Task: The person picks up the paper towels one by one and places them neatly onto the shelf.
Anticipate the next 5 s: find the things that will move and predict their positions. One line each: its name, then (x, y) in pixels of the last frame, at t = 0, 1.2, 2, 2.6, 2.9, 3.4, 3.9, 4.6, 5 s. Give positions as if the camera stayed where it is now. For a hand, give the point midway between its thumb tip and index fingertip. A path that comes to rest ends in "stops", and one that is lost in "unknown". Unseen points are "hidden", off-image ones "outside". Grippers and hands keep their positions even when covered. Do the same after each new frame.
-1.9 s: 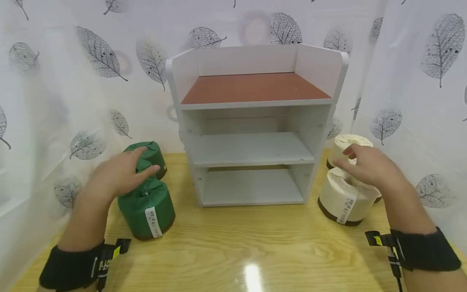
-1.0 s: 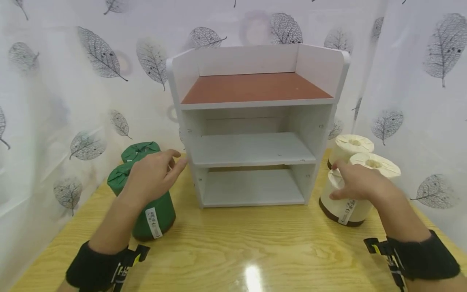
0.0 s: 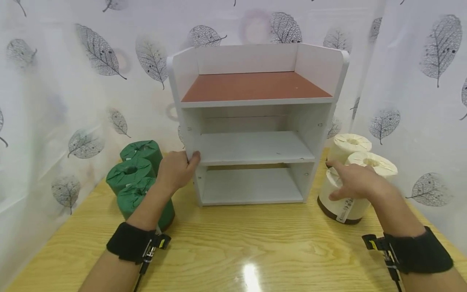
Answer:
cream wrapped paper roll with brown band: (343, 197) (342, 199) (319, 210) (296, 204) (293, 200) (289, 192) (287, 190) (281, 185) (279, 182)
right hand: (327, 180) (325, 183) (307, 196) (288, 199) (284, 198) (281, 192) (279, 190) (281, 181) (281, 178)

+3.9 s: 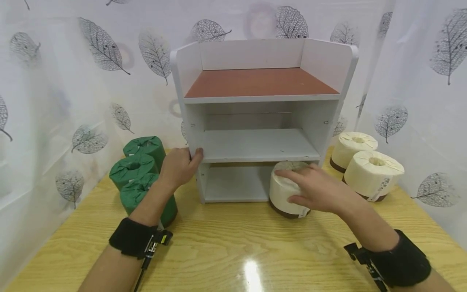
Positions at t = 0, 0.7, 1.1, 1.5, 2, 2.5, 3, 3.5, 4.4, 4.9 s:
cream wrapped paper roll with brown band: (290, 189) (285, 183) (283, 180) stops
right hand: (282, 188) (285, 180) (285, 177) (285, 174) (289, 172) (289, 176) (290, 174) stops

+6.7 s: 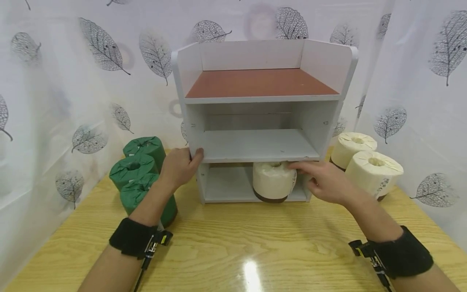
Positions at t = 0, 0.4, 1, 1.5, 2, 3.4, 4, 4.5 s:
right hand: (299, 173) (292, 177) (290, 180) (291, 174) (290, 176) (292, 175) stops

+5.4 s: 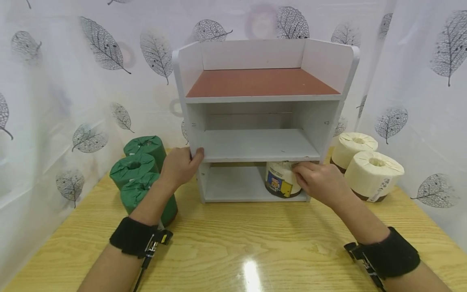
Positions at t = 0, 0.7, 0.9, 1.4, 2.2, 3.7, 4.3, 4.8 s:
right hand: (296, 171) (289, 173) (290, 174) (296, 170) (308, 168) (368, 166) (364, 171) (363, 170)

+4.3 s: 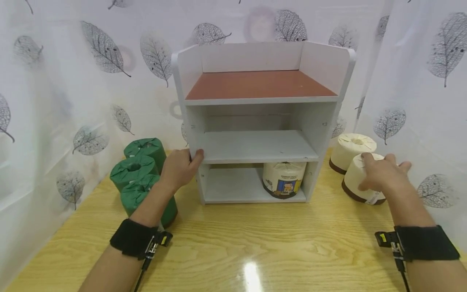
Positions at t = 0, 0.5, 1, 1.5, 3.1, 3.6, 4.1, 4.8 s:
cream wrapped paper roll with brown band: (367, 178) (368, 179) (368, 179) (369, 181) (382, 123) (377, 127) (372, 132) (292, 146)
right hand: (363, 172) (362, 170) (360, 169) (356, 167) (379, 117) unknown

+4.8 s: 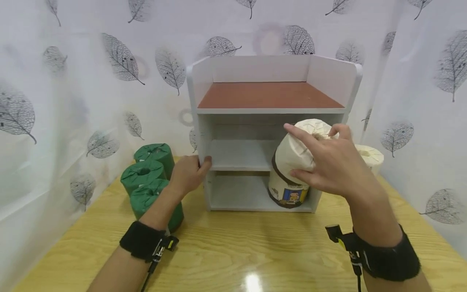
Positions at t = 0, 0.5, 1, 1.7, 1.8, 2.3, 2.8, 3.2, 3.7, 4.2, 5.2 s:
cream wrapped paper roll with brown band: (301, 152) (298, 146) (298, 145) (295, 141) (295, 141) (295, 137) (294, 138) (295, 138) (294, 137) (296, 138) (301, 139)
right hand: (288, 152) (293, 140) (305, 140) (301, 131) (300, 132) (303, 130) (305, 126) (314, 125) (302, 129) (313, 128) (304, 133)

